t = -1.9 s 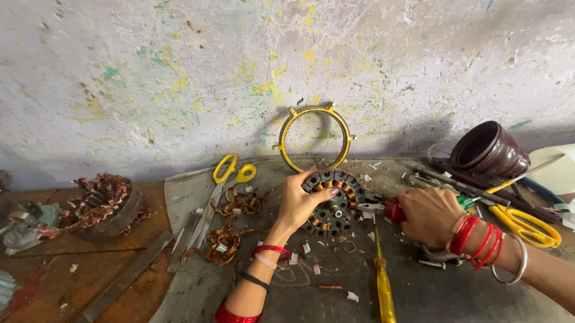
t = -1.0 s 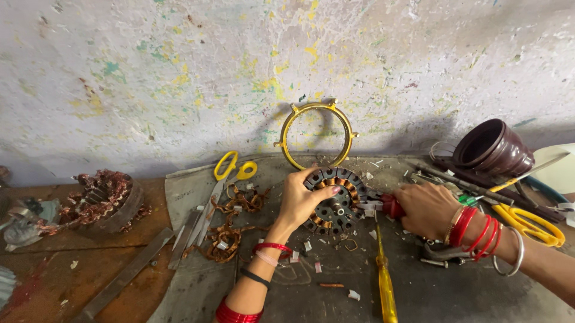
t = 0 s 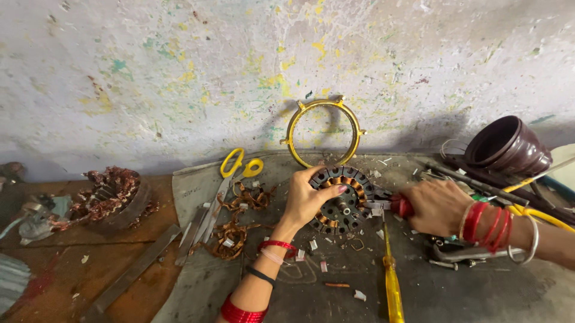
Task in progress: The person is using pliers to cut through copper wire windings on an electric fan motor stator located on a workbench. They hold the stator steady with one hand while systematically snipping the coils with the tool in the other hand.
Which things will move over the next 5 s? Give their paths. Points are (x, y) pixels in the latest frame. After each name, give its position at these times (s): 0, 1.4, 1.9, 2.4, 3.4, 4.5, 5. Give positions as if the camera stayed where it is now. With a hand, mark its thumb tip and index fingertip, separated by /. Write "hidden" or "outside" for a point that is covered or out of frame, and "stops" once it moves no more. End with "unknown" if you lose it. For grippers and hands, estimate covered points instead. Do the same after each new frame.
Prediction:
red-handled pliers: (401, 205) (410, 202) (411, 195) (406, 195) (407, 203) (421, 196) (413, 198)
right hand: (418, 213)/(414, 206) (428, 212)/(428, 204) (427, 205)/(425, 190) (422, 204)/(421, 191) (418, 212)/(408, 201) (435, 218)/(418, 215) (429, 209)/(427, 193)

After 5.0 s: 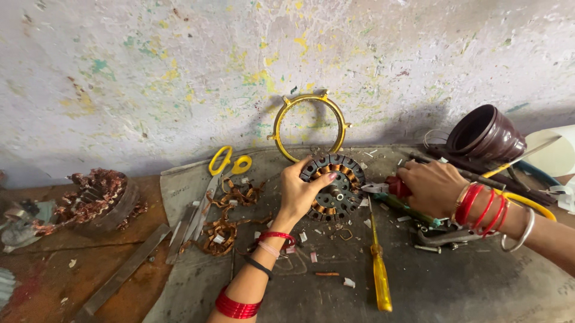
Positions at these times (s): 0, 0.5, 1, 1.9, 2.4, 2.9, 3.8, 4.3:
right hand: (413, 198)/(412, 183) (404, 193)/(406, 182) (406, 194)/(415, 194) (406, 191)/(404, 180) (409, 192)/(400, 181) (409, 192)/(394, 177) (414, 201)/(411, 205) (414, 192)/(410, 187)

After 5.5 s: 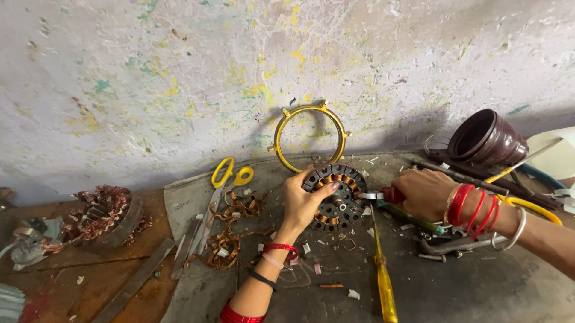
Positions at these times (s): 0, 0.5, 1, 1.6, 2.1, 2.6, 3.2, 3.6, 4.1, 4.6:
right hand: (408, 202)/(407, 196) (398, 198)/(420, 198) (405, 198)/(417, 196) (414, 202)/(417, 207) (421, 197)/(418, 201) (417, 200)/(420, 199) (412, 201)/(413, 201) (403, 197)/(400, 182) (411, 197)/(415, 190) (415, 192)/(416, 190)

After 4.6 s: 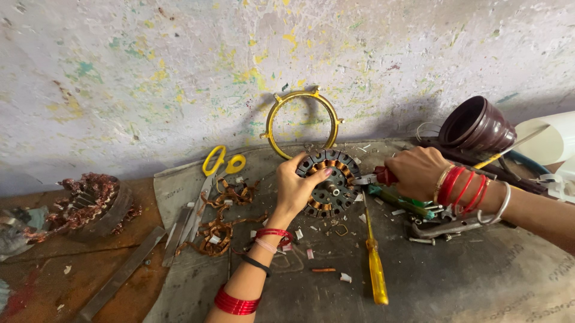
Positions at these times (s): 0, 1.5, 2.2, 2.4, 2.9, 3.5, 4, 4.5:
right hand: (406, 178)/(406, 176) (392, 190)/(403, 183) (404, 191)/(414, 185) (405, 192)/(413, 189) (385, 190)/(384, 176) (416, 185)/(391, 170) (421, 186)/(395, 174) (418, 182)/(400, 176)

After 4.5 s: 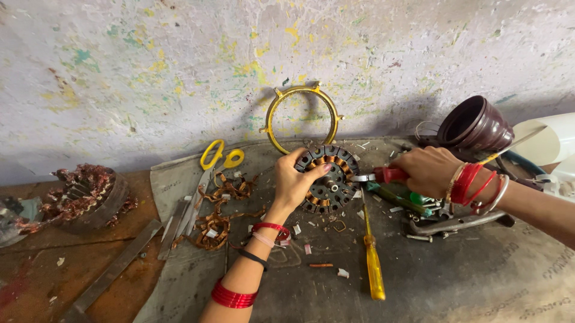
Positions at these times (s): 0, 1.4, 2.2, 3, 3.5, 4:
red-handled pliers: (387, 176) (387, 177) (388, 177) (391, 175) (399, 167) (389, 172)
right hand: (416, 178)/(399, 173) (411, 179)/(409, 175) (399, 186)/(406, 186) (403, 188)/(407, 194) (405, 177)/(401, 161) (404, 179)/(406, 174)

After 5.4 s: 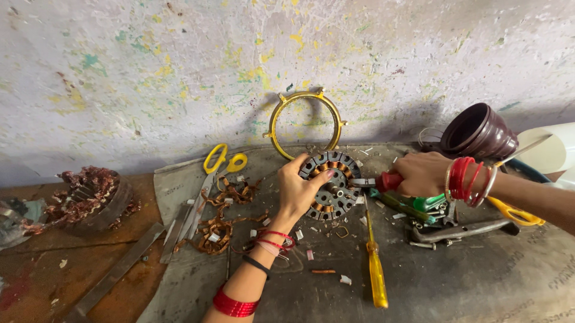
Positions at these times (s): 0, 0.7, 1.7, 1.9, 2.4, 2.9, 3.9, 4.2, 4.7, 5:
red-handled pliers: (387, 182) (395, 182) (388, 181) (386, 180) (388, 183) (393, 187) (393, 185) (391, 184) (397, 187) (401, 181)
right hand: (402, 189)/(408, 184) (413, 189)/(400, 187) (405, 184)/(411, 180) (411, 181)/(415, 184) (406, 187)/(404, 184) (413, 196)/(407, 199) (395, 191)/(403, 182) (407, 191)/(404, 179) (426, 185)/(416, 173) (422, 184)/(408, 172)

